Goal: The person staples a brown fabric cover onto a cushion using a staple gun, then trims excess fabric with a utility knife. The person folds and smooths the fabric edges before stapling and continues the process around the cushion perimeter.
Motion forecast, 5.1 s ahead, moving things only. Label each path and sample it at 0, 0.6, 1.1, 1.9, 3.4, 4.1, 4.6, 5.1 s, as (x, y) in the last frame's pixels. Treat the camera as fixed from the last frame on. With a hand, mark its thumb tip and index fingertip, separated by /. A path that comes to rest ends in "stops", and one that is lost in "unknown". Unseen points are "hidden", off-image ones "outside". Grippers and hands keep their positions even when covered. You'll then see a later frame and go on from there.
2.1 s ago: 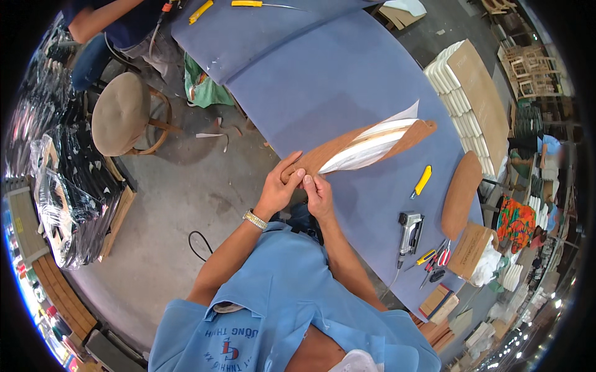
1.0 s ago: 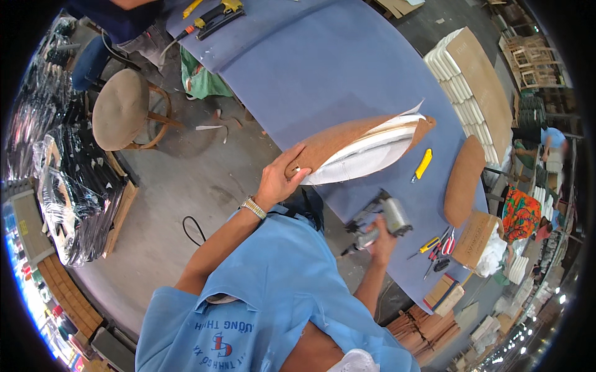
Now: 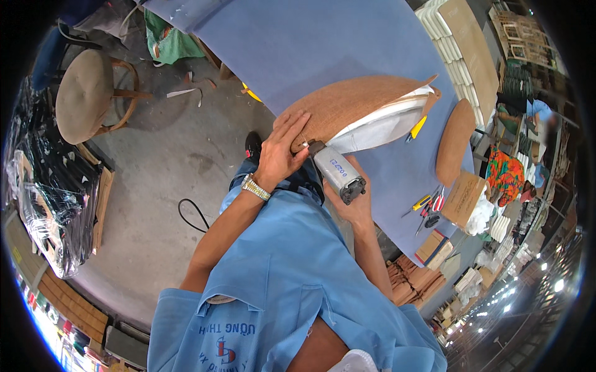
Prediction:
brown fabric-covered cushion with white lining: (356, 112) (358, 113) (362, 109) (360, 117) (344, 144) (353, 134) (358, 130) (371, 130)
silver pneumatic staple gun: (336, 172) (326, 174) (366, 182) (397, 176) stops
left hand: (307, 149)/(307, 114) (296, 157)/(306, 119) (307, 145)/(306, 114) (300, 156)/(300, 125) (255, 201)/(255, 160) (354, 160)/(380, 136) (355, 160)/(388, 145) (368, 149)/(401, 138)
right hand: (324, 182)/(332, 162) (315, 184)/(321, 167) (354, 192)/(364, 177) (408, 279)/(396, 261) (398, 154)/(389, 157) (398, 156)/(393, 161) (396, 160)/(391, 169) (397, 151)/(389, 163)

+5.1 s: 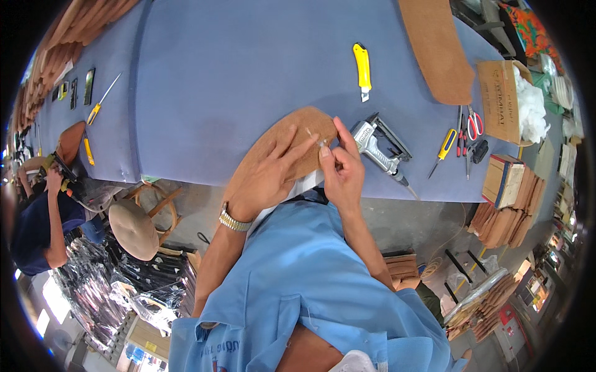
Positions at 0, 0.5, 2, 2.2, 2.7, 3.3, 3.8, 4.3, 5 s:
brown fabric-covered cushion with white lining: (270, 160) (270, 160) (272, 161) (268, 158) (261, 168) (270, 158) (268, 157) (271, 153) (278, 153)
silver pneumatic staple gun: (382, 145) (382, 145) (382, 145) (382, 145) (373, 141) (374, 165) (354, 168) (348, 174) (339, 167)
left hand: (289, 174)/(314, 133) (291, 167)/(302, 122) (318, 136)/(308, 102) (325, 140)/(310, 108) (333, 142)/(316, 111) (326, 145)/(308, 114) (311, 151)/(309, 112) (316, 158)/(316, 115) (302, 154)/(295, 115)
right hand: (324, 149)/(329, 164) (318, 141)/(323, 151) (324, 136)/(318, 144) (330, 136)/(317, 139) (376, 158)/(383, 143) (359, 173)/(364, 157) (346, 179)/(348, 148) (336, 181)/(342, 149) (327, 173)/(337, 143)

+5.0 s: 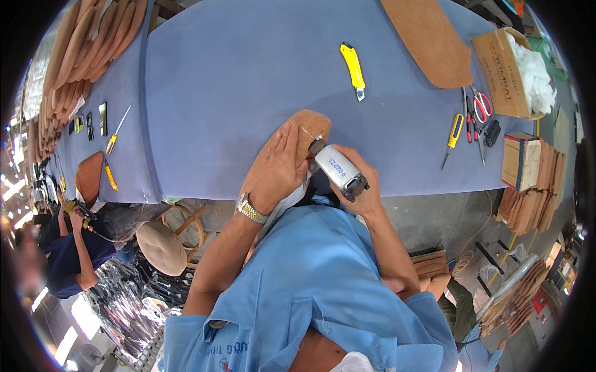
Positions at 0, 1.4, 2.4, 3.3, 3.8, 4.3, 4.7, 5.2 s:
silver pneumatic staple gun: (337, 169) (337, 181) (340, 162) (332, 172) (332, 176) (329, 182) (327, 179) (385, 160)
left hand: (305, 161)/(293, 124) (303, 164)/(299, 129) (311, 160)/(288, 131) (305, 165)/(283, 132) (304, 167)/(285, 133) (297, 168)/(279, 134) (296, 170)/(282, 133) (292, 191)/(273, 157)
right hand: (328, 177)/(333, 147) (331, 189)/(332, 158) (334, 172)/(334, 146) (330, 185)/(325, 151) (330, 189)/(325, 157) (326, 196)/(322, 162) (325, 191)/(320, 161) (373, 171)/(384, 148)

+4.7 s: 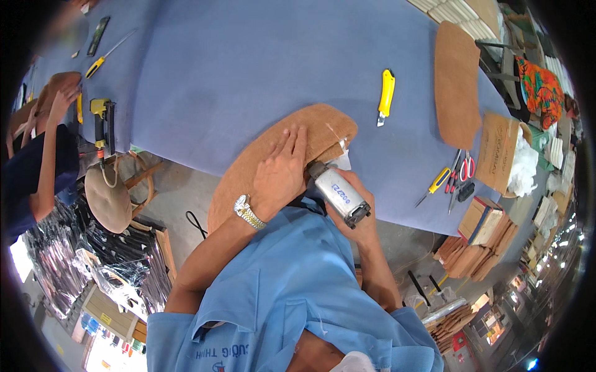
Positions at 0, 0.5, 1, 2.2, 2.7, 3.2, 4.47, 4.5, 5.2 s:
brown fabric-covered cushion with white lining: (272, 156) (274, 162) (256, 110) (263, 88) stops
silver pneumatic staple gun: (338, 193) (383, 186) (391, 193) (319, 297) (308, 265) (322, 189) (265, 215) (262, 219) (251, 221)
strip of metal staples: hidden hidden hidden (457, 187) (457, 187) (462, 167) (345, 222) (334, 224) (271, 216)
left hand: (298, 169)/(300, 129) (289, 190)/(286, 151) (258, 134)/(259, 102) (266, 317)/(271, 308) (253, 293)/(256, 282) (272, 221)/(280, 199) (235, 241)/(230, 225) stops
right hand: (326, 201)/(332, 171) (368, 194)/(382, 176) (377, 200)/(392, 184) (362, 284)/(347, 275) (347, 249)/(314, 237) (442, 160)/(442, 158) (383, 188)/(383, 180) (375, 189)/(377, 181) (302, 177)/(305, 174)

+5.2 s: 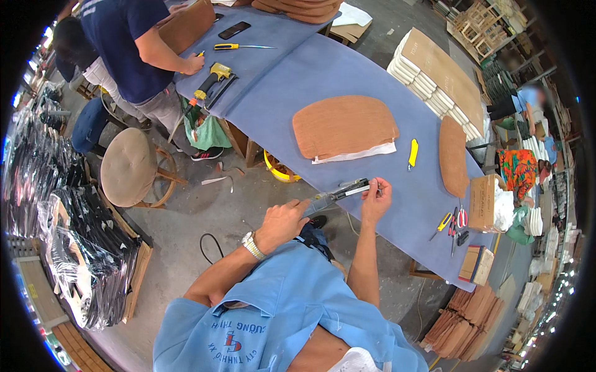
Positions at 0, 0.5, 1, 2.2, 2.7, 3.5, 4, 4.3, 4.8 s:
brown fabric-covered cushion with white lining: (345, 128) (345, 128) (345, 128) (345, 128) (345, 128) (345, 128) (338, 135) (344, 138) (356, 153)
silver pneumatic staple gun: (335, 195) (335, 198) (342, 197) (349, 201) (381, 212) (447, 198) (413, 195) stops
strip of metal staples: (358, 190) (366, 192) (370, 187) hidden hidden hidden hidden hidden hidden
left hand: (306, 221)/(307, 202) (308, 222)/(310, 203) (305, 221)/(308, 200) (316, 216)/(319, 199) (360, 212)/(366, 189) (388, 189)/(391, 159) (290, 143)/(283, 145) (301, 135)/(290, 139) (308, 159)/(304, 168)
right hand: (372, 179)/(373, 179) (380, 183)/(382, 183) (382, 178)/(384, 178) (368, 197)/(348, 187) (390, 210)/(369, 204) (427, 206)/(427, 200) (396, 196)/(405, 190) (385, 154)/(378, 156) (396, 138)/(388, 145)

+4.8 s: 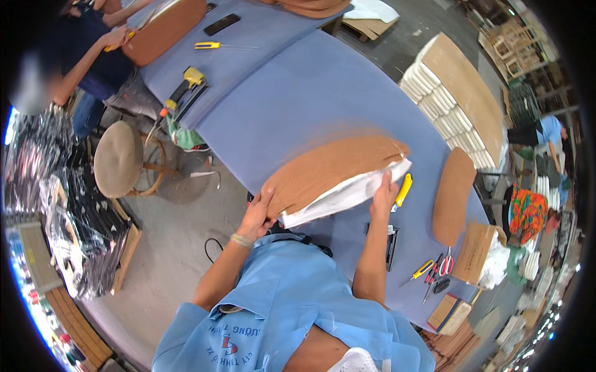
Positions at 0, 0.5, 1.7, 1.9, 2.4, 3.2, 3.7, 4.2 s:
brown fabric-covered cushion with white lining: (335, 179) (320, 205) (320, 214) (320, 222) (318, 214) (323, 206) stops
silver pneumatic staple gun: (389, 246) (389, 246) (389, 246) (389, 246) (389, 246) (384, 240) (386, 242) (399, 236)
left hand: (270, 188)/(270, 192) (255, 220)/(259, 223) (260, 214)/(260, 214) (260, 227)/(256, 226) (368, 180)/(367, 173) (362, 211)/(361, 184) (371, 202)/(368, 178) (364, 205)/(363, 180)
right hand: (385, 172)/(375, 176) (383, 205)/(385, 204) (380, 195)/(370, 205) (375, 202)/(365, 206) (368, 202)/(355, 203) (373, 234)/(374, 234) (376, 250)/(394, 240) (385, 240)/(402, 230)

